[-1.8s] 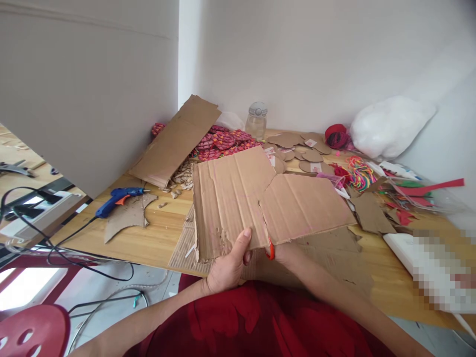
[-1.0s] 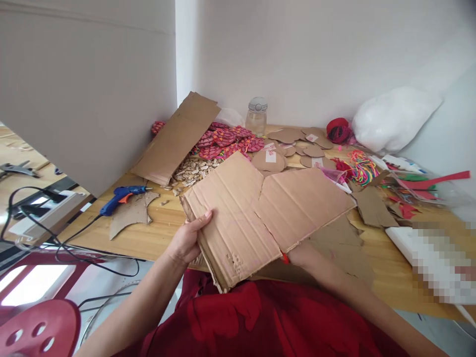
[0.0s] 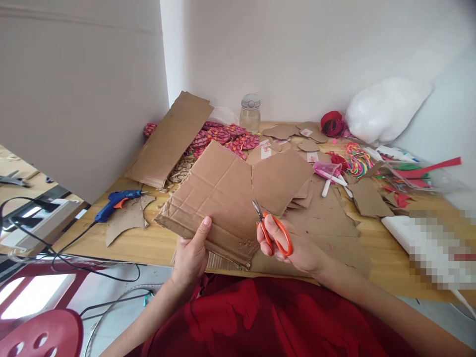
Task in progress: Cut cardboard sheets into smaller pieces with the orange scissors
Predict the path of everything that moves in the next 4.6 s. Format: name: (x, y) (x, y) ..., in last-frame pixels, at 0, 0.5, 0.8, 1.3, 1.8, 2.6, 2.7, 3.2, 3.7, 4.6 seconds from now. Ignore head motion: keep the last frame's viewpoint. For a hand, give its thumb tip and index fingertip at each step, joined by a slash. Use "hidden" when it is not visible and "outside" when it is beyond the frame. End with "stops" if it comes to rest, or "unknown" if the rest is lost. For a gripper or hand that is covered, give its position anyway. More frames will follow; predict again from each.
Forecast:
orange scissors: (271, 228) (272, 222) (274, 213) (268, 214) (274, 213) (271, 212) (273, 211) (274, 205) (289, 216) (334, 170)
notched cardboard sheet: (225, 203) (227, 206) (226, 207) (225, 212) (232, 209) (237, 209) (238, 210) (241, 205) (230, 210) (228, 235)
polygonal cardboard piece: hidden hidden hidden hidden hidden hidden hidden hidden (260, 175) (294, 157)
left hand: (209, 217)/(200, 207) (219, 218)/(213, 209) (221, 216)/(216, 208) (177, 179)/(200, 192) (220, 202)/(221, 197) (223, 206)/(224, 199) (225, 208)/(227, 200) (228, 206)/(228, 196) (213, 205)/(214, 200) (205, 227)/(207, 221)
right hand: (267, 213)/(262, 240) (261, 203)/(266, 231) (263, 198)/(269, 228) (258, 201)/(266, 228) (262, 198)/(271, 229) (254, 206)/(270, 219) (256, 203)/(271, 220) (255, 201)/(275, 214) (271, 209)/(288, 223) (307, 168)/(319, 172)

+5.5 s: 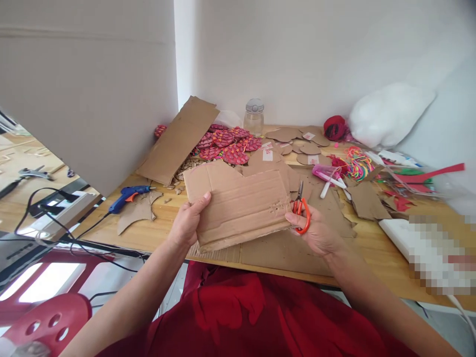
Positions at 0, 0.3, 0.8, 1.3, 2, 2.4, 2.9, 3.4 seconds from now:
orange scissors: (300, 208) (302, 219) (304, 214) (273, 235) (266, 201) (267, 204) (271, 205) (273, 202)
notched cardboard sheet: (238, 205) (240, 209) (230, 193) (229, 178) (243, 152) (244, 154) (247, 158) (249, 160)
left hand: (211, 195)/(212, 195) (207, 194)/(211, 197) (211, 194)/(210, 189) (204, 175)/(211, 180) (252, 171)/(250, 180) (255, 178)/(251, 185) (258, 180)/(254, 190) (261, 183)/(257, 194)
right hand: (284, 214)/(288, 214) (284, 226)/(290, 223) (297, 207)/(291, 219) (263, 236)/(267, 242) (259, 191)/(260, 206) (257, 196)/(262, 209) (261, 193)/(263, 209) (265, 187)/(263, 209)

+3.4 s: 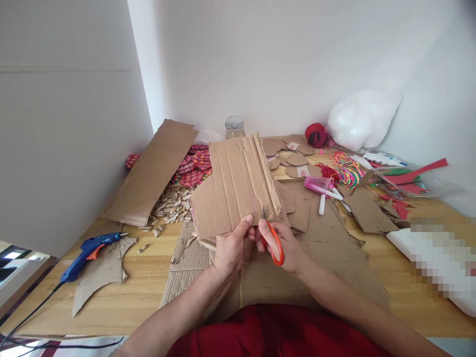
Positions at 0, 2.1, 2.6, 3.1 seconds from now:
left hand: (253, 215)/(250, 228) (248, 216)/(245, 215) stops

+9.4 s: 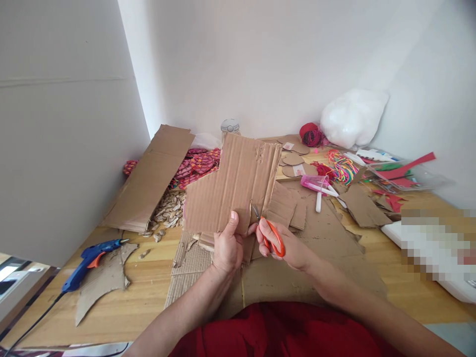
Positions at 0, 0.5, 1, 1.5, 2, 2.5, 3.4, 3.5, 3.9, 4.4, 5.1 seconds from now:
orange scissors: (270, 233) (268, 232) (269, 230) (267, 228) (271, 225) (264, 226) (263, 229) (264, 226) (261, 221) (264, 218) (264, 215)
right hand: (259, 217)/(260, 237) (255, 222)/(260, 241) (258, 215)/(264, 239) (253, 222)/(265, 236) (255, 216)/(268, 234) (250, 219)/(257, 234) (250, 215)/(262, 233) (247, 215)/(264, 231) (247, 215)/(264, 231) (247, 210)/(261, 229) (246, 205)/(260, 227)

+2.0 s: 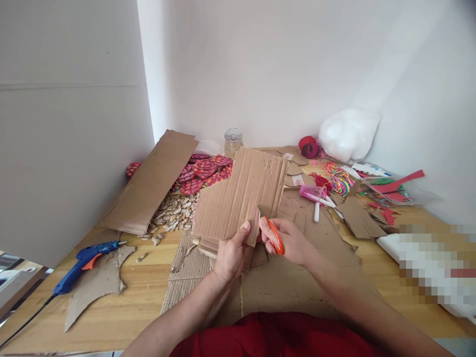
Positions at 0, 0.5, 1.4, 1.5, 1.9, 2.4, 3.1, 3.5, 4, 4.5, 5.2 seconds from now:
orange scissors: (272, 232) (265, 233) (265, 235) (266, 232) (263, 228) (266, 225) (266, 222) (264, 227) (262, 232) (267, 248) (271, 236)
left hand: (249, 222)/(242, 214) (246, 218)/(241, 210) (237, 215)/(232, 210) (238, 215)/(233, 209) (240, 216)/(234, 211) (245, 218)/(239, 212) (247, 221)/(240, 211) (245, 219)/(241, 213) (235, 214)/(231, 208) (232, 211)/(228, 205) (234, 212)/(232, 208)
right hand: (258, 222)/(269, 241) (252, 225)/(258, 241) (253, 221)/(263, 240) (251, 221)/(266, 238) (250, 221)/(265, 238) (249, 217)/(262, 236) (249, 212)/(261, 234) (251, 218)/(261, 235) (248, 224)/(262, 240) (254, 231)/(261, 257) (256, 226)/(266, 247)

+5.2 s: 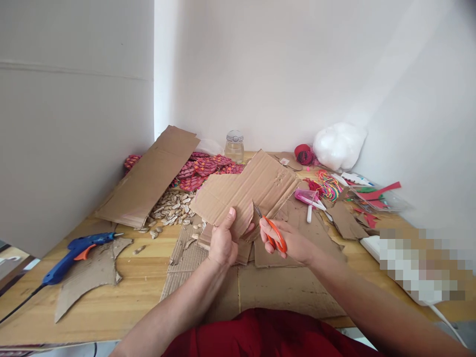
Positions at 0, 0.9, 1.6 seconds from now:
right hand: (259, 220)/(266, 241) (255, 213)/(270, 231) (256, 214)/(266, 233)

